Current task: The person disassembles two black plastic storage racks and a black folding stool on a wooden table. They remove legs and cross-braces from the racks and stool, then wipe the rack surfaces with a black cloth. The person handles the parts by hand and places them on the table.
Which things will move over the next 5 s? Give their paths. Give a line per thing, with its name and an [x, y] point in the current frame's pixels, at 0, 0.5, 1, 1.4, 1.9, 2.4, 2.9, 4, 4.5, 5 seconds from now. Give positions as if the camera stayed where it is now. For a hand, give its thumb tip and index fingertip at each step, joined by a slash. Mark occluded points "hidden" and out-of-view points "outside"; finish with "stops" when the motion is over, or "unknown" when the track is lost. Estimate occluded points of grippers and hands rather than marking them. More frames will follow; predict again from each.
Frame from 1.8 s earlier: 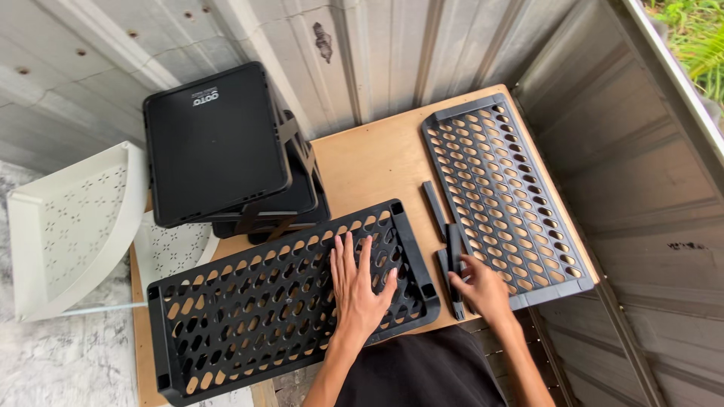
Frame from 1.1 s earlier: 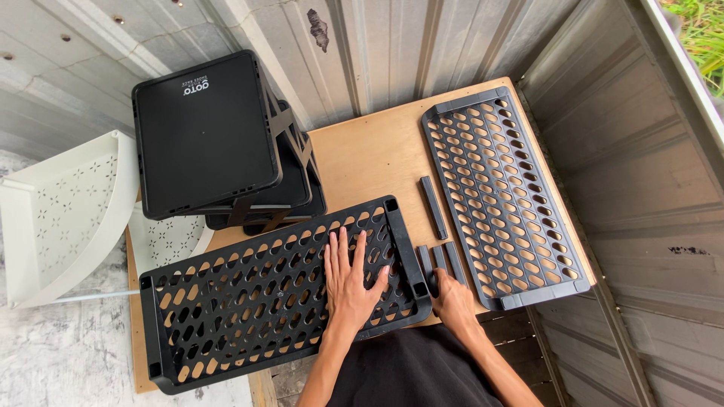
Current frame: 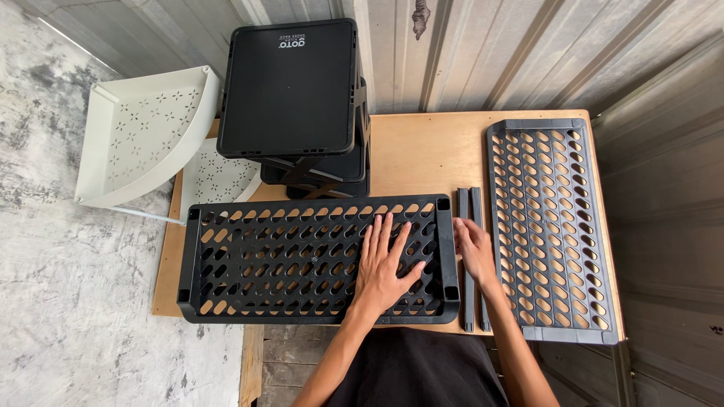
black perforated rack shelf: [319, 260] [325, 257] [320, 254] [318, 256] [323, 251] [324, 265] [324, 265] [318, 242] [267, 276] [213, 186]
left hand: [423, 264]/[407, 219] [427, 262]/[412, 219] [480, 272]/[457, 263] [465, 264]/[450, 258] [473, 263]/[458, 257] [336, 278]/[336, 270] [160, 342]/[166, 324] [214, 289]/[213, 288] [204, 301]/[208, 299] [287, 328]/[268, 297]
right hand: [455, 219]/[447, 221] [468, 264]/[441, 264] [435, 275]/[438, 257] [443, 259]/[442, 259] [454, 256]/[450, 255] [491, 247]/[481, 237] [255, 348]/[245, 331] [163, 358]/[141, 347] [138, 391]/[92, 382] [116, 339]/[82, 294]

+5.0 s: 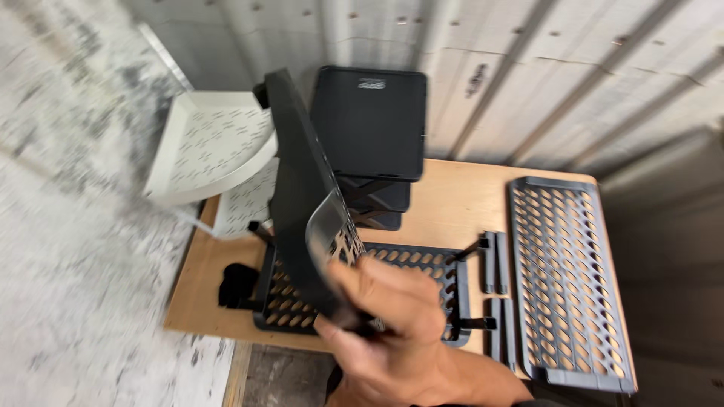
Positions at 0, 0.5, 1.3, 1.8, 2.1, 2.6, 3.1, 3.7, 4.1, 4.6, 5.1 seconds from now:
black perforated rack shelf: [315, 203] [631, 187] [605, 302] [585, 295] [575, 284] [576, 281] [586, 283] [582, 282] [586, 281] [595, 278] [595, 278]
black plastic rack leg: [475, 323] [475, 323] [475, 323] [475, 323] [475, 323] [475, 323] [475, 323] [475, 323] [475, 323] [475, 323] [489, 330]
left hand: [395, 337]/[380, 305] [589, 328]/[606, 274] [577, 284]/[574, 271] [548, 320]/[531, 280] [536, 311]/[517, 275] [540, 307]/[521, 273] [564, 311]/[540, 274] [546, 310]/[527, 276] [548, 308]/[527, 273] [546, 366]/[551, 341] [476, 349]/[478, 300]
right hand: [323, 312]/[336, 262] outside [685, 344]/[665, 330] [655, 319]/[642, 314] [637, 299]/[623, 300] [632, 295]/[621, 296] [641, 297]/[637, 299] [635, 296]/[636, 298] [636, 295]/[638, 297] [655, 300]/[661, 291] [500, 341]/[486, 315]

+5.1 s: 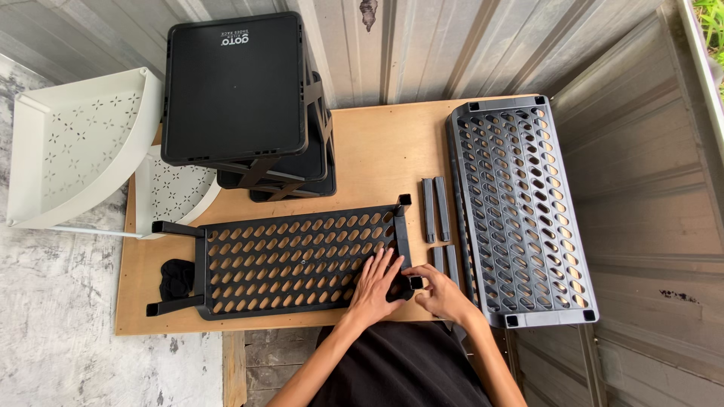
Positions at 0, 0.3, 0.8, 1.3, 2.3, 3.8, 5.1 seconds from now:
black plastic rack leg: [412, 283] [406, 286] [406, 286] [447, 230] [448, 269] [441, 284] [441, 284]
black plastic rack leg: [403, 205] [403, 205] [403, 205] [403, 205] [403, 205] [400, 201] [419, 206]
left hand: [404, 302]/[400, 254] [409, 300]/[405, 256] [408, 304]/[405, 256] [407, 301]/[404, 255] [407, 301]/[404, 255] [396, 243]/[378, 207] [392, 245]/[374, 209]
right hand: [419, 293]/[406, 269] [400, 292]/[402, 274] [399, 291]/[402, 276] [420, 254]/[436, 250] [442, 291]/[461, 276] [396, 209]/[404, 211] [411, 212]/[424, 201]

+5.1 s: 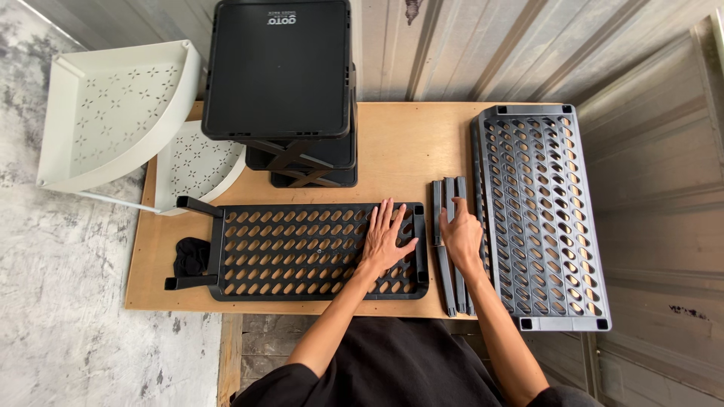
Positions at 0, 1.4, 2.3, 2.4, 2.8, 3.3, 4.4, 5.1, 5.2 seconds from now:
black plastic rack leg: [199, 207] [196, 220] [181, 222] [178, 221] [188, 215] [191, 215] [191, 212] [311, 232] [353, 228]
left hand: [415, 239]/[402, 202] [249, 246]/[211, 241] [204, 225]/[186, 222] [204, 226]/[190, 219] [205, 224]/[193, 222] [209, 225]/[201, 222] [208, 217]/[197, 220] [214, 214]/[196, 209] [214, 214]/[197, 209]
right hand: [441, 209]/[454, 198] [204, 231]/[207, 212] [179, 232]/[190, 213] [176, 232]/[186, 215] [187, 222]/[204, 216] [188, 222]/[207, 215] [184, 223]/[195, 216] [315, 257]/[326, 242] [351, 255]/[361, 243]

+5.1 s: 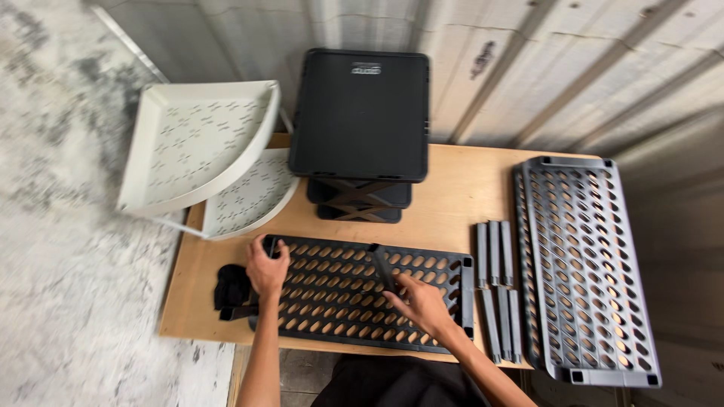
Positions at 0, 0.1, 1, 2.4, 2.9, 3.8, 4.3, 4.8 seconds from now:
black plastic rack leg: [384, 269] [425, 268] [511, 256] [518, 278] stops
left hand: [280, 242]/[264, 235] [280, 242]/[264, 236] [284, 241]/[268, 234] [287, 245]/[271, 238] [287, 246]/[270, 239] [288, 245]/[270, 237] [286, 245]/[270, 237] [288, 266]/[267, 254]
right hand: [387, 295]/[395, 280] [422, 296]/[430, 283] [501, 275]/[515, 271] [492, 304]/[505, 286] [486, 295]/[491, 274] [512, 313]/[517, 309] [495, 320]/[497, 305] [462, 310]/[461, 299]

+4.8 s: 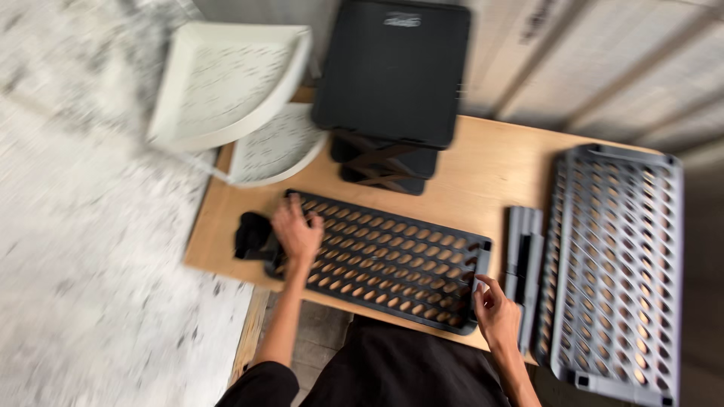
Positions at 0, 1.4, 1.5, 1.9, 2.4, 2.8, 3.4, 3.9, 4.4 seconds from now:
black perforated rack shelf: [382, 262] [382, 262] [382, 262] [382, 262] [382, 262] [382, 262] [384, 258] [377, 253] [431, 234]
black plastic rack leg: [260, 256] [234, 246] [250, 257] [429, 243] [532, 272] stops
left hand: [311, 215]/[294, 199] [284, 253]/[265, 255] [287, 255]/[279, 255] [289, 250]/[276, 250] [287, 245]/[277, 247] [289, 245]/[278, 245] [292, 243]/[276, 242] [274, 248]/[260, 250] [287, 195]/[266, 186]
right hand: [475, 288]/[477, 278] [228, 271]/[239, 259] [249, 276]/[259, 263] [419, 269]/[435, 247] [519, 290]/[541, 280] [516, 287]/[536, 275] [514, 280]/[532, 271] [483, 274]/[509, 263] [576, 299]/[590, 289]

